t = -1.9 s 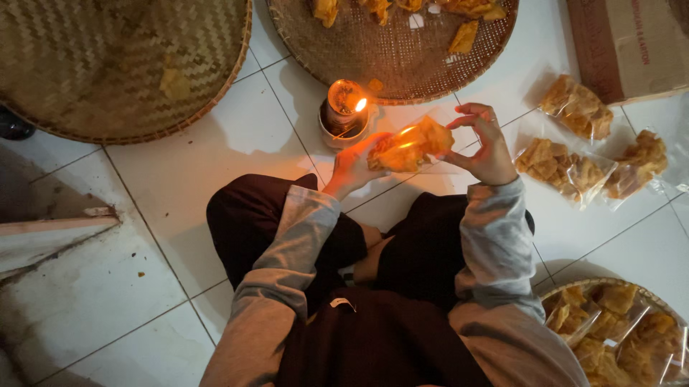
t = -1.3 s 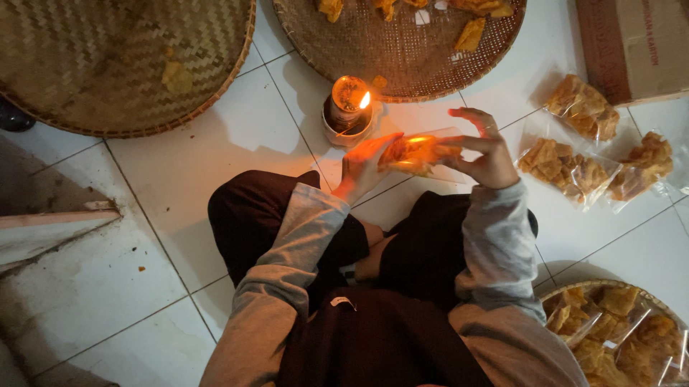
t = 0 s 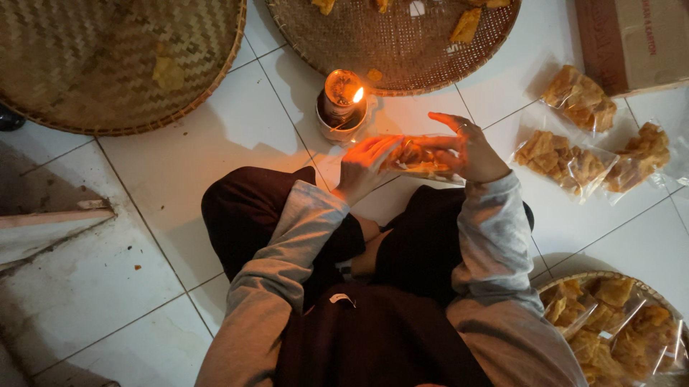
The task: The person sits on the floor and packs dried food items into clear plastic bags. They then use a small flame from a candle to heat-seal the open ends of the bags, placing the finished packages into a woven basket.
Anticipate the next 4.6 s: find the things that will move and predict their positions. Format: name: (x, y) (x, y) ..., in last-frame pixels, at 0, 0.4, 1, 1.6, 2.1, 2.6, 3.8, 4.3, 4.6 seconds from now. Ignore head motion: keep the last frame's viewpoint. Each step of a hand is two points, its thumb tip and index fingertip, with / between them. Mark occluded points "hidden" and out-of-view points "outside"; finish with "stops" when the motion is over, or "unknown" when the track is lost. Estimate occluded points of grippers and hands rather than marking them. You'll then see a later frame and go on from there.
clear plastic bag of yellow crackers: (420, 157) (424, 160) (421, 160) (427, 158) (427, 155) (406, 155) (399, 149) (405, 158) (394, 152)
left hand: (390, 161)/(400, 135) (403, 172)/(404, 136) (391, 160)/(401, 135) (396, 156)/(404, 137) (404, 174)/(402, 133) (399, 187)/(395, 138) (404, 182)/(382, 125) (393, 180)/(386, 132) (393, 179)/(376, 121)
right hand: (435, 156)/(423, 138) (434, 154)/(430, 149) (422, 159)/(416, 149) (450, 157)/(431, 128) (492, 146)/(490, 105) (403, 204)/(402, 139) (407, 168)/(411, 133) (396, 169)/(391, 156) (393, 176)/(393, 132)

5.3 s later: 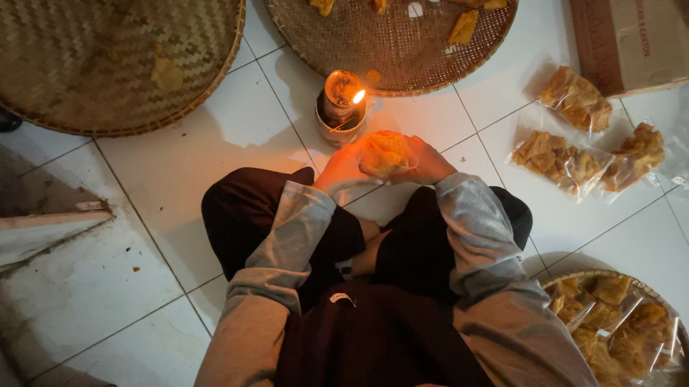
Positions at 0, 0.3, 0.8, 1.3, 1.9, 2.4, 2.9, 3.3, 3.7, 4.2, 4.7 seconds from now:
clear plastic bag of yellow crackers: (386, 154) (389, 171) (374, 159) (377, 156) (385, 129) (385, 142) (376, 136) (380, 139) (389, 143) stops
left hand: (381, 184)/(379, 141) (379, 198)/(397, 151) (380, 161)/(381, 138) (383, 173)/(373, 113) (386, 165)/(372, 123) (376, 166)/(366, 125) (376, 160)/(366, 127) (380, 158)/(370, 124) (383, 161)/(381, 126) (388, 167)/(380, 125) (380, 167)/(382, 130)
right hand: (388, 185)/(375, 138) (389, 171)/(386, 128) (371, 164)/(359, 143) (384, 160)/(385, 129) (393, 161)/(392, 139) (382, 165)/(379, 129) (393, 148)/(394, 120) (402, 132)/(412, 108) (399, 154)/(415, 132) (394, 146)/(399, 121) (394, 153)/(394, 128)

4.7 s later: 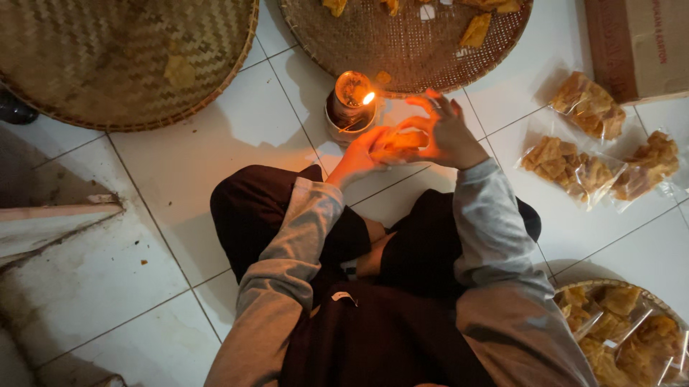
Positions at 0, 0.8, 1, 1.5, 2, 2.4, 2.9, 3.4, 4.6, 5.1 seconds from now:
clear plastic bag of yellow crackers: (399, 143) (397, 139) (399, 142) (389, 139) (387, 139) (382, 142) (390, 159) (390, 154) (364, 167) (357, 164)
left hand: (388, 169)/(392, 132) (394, 165)/(387, 118) (394, 166)/(388, 118) (398, 159)/(393, 125) (398, 158)/(387, 120) (393, 154)/(388, 130) (391, 154)/(391, 132) (380, 140)/(380, 121) (336, 116)/(352, 129) (321, 116)/(337, 127)
right hand: (404, 156)/(405, 130) (432, 119)/(434, 117) (424, 128)/(423, 121) (402, 141)/(401, 135) (409, 157)/(403, 128) (403, 149)/(407, 138) (394, 138)/(415, 135) (395, 125)/(423, 131) (392, 160)/(409, 147) (383, 140)/(388, 119)

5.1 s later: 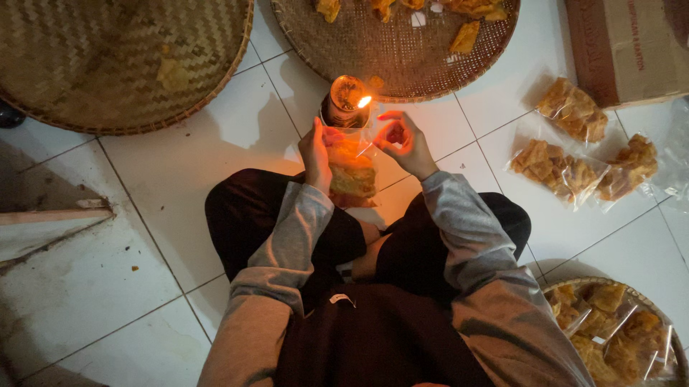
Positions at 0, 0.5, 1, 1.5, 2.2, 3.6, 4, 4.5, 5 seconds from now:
clear plastic bag of yellow crackers: (352, 167) (354, 169) (372, 150) (379, 148) (368, 146) (373, 151) (374, 159) stops
left hand: (315, 120)/(331, 130) (315, 120)/(332, 130) (348, 124)/(351, 124) (352, 129)/(360, 119) (337, 130)/(342, 127) (365, 132)/(360, 130) (370, 133)/(366, 129) (361, 123)/(359, 121) (354, 120)/(353, 117)
right hand: (377, 142)/(381, 122) (381, 133)/(364, 137) (402, 111)/(396, 110) (413, 111)/(408, 106) (403, 119)/(396, 119) (406, 123)/(394, 112) (379, 131)/(381, 127) (374, 121)/(377, 118) (377, 116)/(375, 114)

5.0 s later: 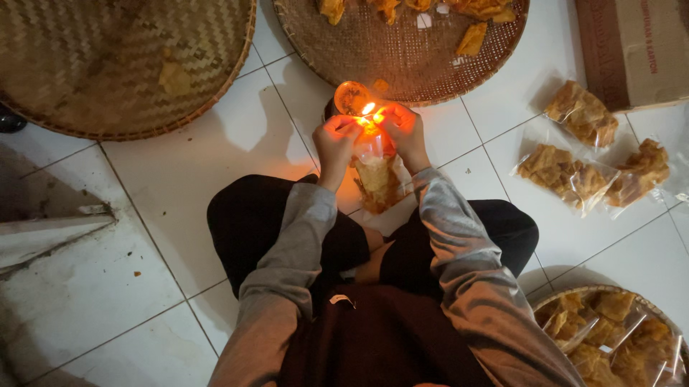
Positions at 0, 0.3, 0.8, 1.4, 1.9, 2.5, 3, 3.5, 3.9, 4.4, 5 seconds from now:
clear plastic bag of yellow crackers: (377, 170) (375, 171) (375, 171) (374, 170) (369, 167) (367, 165) (363, 163) (358, 161) stops
left hand: (357, 125)/(356, 122) (354, 125)/(353, 122) (354, 125)/(353, 122) (352, 125)/(350, 121) (348, 128)/(348, 123) (344, 129)/(344, 126) (342, 132)/(341, 131) (336, 135)/(335, 134) (332, 136)/(331, 135) stops

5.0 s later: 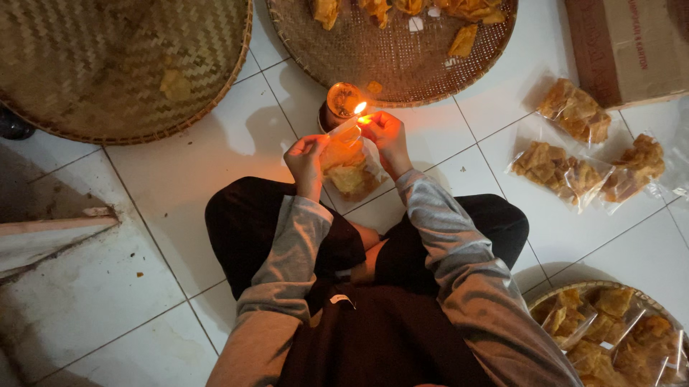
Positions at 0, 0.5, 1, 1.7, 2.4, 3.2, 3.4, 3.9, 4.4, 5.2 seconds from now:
clear plastic bag of yellow crackers: (350, 162) (353, 160) (360, 165) (372, 167) (379, 160) stops
left hand: (322, 138)/(322, 138) (335, 142)/(332, 140) (352, 150)/(353, 142) (348, 134)/(346, 131) stops
right hand: (365, 120)/(364, 124) (380, 117)/(384, 112) (370, 144)/(370, 139) (381, 122)/(376, 125) (391, 111)/(385, 116) (397, 110)/(393, 113) (399, 109)/(394, 113) (403, 110)/(399, 113) (409, 113)/(406, 117) (413, 116)/(410, 119)

